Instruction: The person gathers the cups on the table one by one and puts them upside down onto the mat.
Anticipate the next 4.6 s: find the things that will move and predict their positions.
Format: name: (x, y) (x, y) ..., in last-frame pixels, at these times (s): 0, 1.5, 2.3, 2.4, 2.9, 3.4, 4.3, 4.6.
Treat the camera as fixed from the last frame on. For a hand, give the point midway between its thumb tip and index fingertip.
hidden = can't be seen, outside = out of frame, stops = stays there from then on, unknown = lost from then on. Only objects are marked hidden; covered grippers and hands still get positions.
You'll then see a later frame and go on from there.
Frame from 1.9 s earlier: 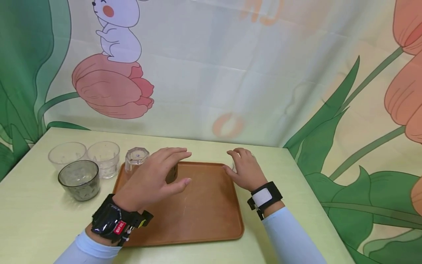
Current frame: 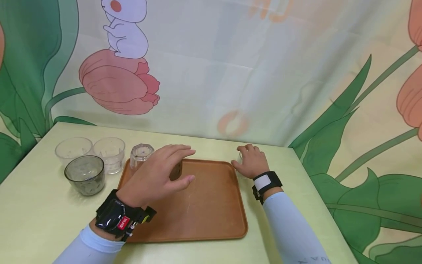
clear faceted tumbler: (243, 160) (244, 159) (245, 160) (245, 160) (245, 159) (242, 160) (235, 163) (233, 163)

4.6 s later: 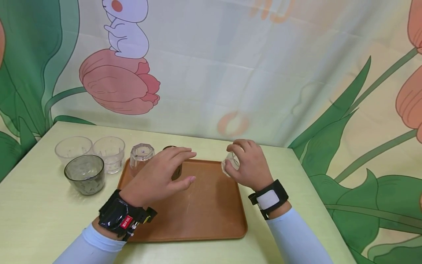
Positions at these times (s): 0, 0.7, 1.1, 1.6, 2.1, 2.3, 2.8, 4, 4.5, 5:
clear faceted tumbler: (233, 164) (226, 165) (222, 167) (220, 168) (216, 168) (214, 169) (211, 171) (203, 167) stops
right hand: (222, 152) (218, 154) (214, 156) (211, 157) (208, 158) (205, 159) (203, 161) (196, 157) (203, 157) (206, 157)

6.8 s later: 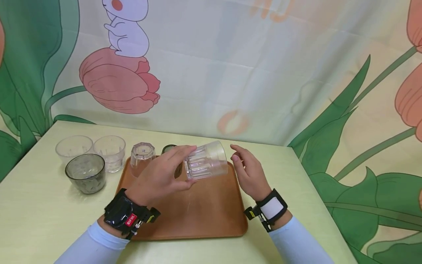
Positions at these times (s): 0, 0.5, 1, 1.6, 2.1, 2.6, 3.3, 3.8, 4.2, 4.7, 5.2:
clear faceted tumbler: (206, 161) (207, 161) (206, 161) (205, 160) (205, 160) (203, 161) (197, 160) (197, 160) (196, 161) stops
right hand: (225, 149) (224, 163) (227, 172) stops

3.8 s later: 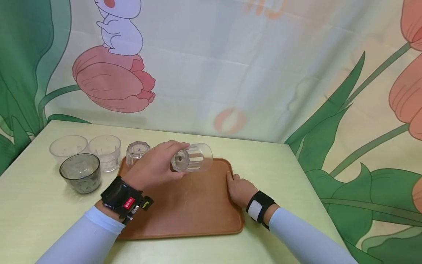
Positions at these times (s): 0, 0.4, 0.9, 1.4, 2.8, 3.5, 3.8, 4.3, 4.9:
left hand: (186, 156) (188, 157) (191, 156) (192, 157) (195, 157) stops

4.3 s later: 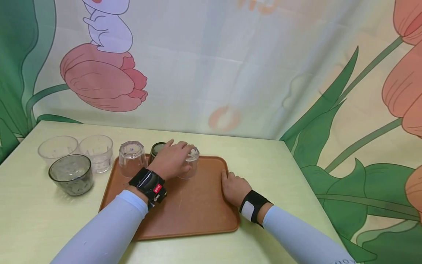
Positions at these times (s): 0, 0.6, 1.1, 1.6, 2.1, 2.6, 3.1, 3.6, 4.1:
left hand: (190, 155) (190, 154) (190, 153) (190, 150) (187, 150) (180, 146) (176, 146) stops
right hand: (218, 171) (218, 171) (218, 171) (218, 171) (218, 171) (218, 171) (218, 171) (219, 167) (206, 139)

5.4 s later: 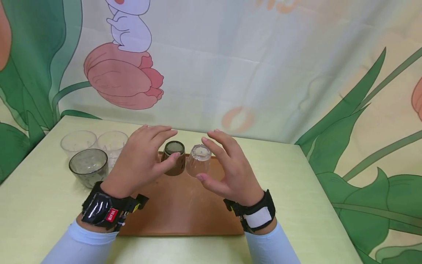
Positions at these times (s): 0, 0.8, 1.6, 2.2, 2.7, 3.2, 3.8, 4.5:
left hand: (176, 142) (146, 142) (122, 145) (112, 150) (111, 152) (110, 155) (111, 156) (112, 158)

